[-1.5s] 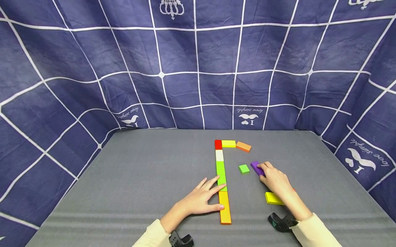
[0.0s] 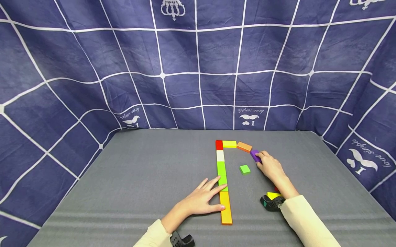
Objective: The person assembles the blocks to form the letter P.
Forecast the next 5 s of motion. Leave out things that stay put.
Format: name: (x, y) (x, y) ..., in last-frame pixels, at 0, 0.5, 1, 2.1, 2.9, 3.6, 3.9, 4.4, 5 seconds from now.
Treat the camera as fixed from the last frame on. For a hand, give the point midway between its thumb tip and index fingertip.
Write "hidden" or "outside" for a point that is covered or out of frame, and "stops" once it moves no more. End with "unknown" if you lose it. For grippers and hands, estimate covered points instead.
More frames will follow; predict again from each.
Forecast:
small green square block: (245, 169) (245, 169) (245, 169) (230, 173) stops
red-orange rectangular block: hidden (284, 190) (284, 190) (284, 190) (280, 189) (268, 179) (263, 175) (258, 170) (255, 169)
right hand: (256, 159) (257, 158) (246, 171) (229, 177) (274, 191) (267, 188) (262, 181) (255, 173) (254, 171)

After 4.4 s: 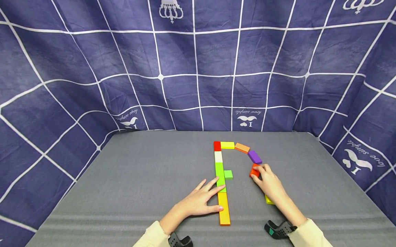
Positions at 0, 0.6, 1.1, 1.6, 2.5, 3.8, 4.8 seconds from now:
yellow rectangular block: (269, 200) (269, 200) (269, 200) (269, 200) (274, 198) (240, 177) (242, 176)
right hand: (253, 174) (252, 171) (233, 184) (226, 186) (276, 207) (242, 184) (245, 177)

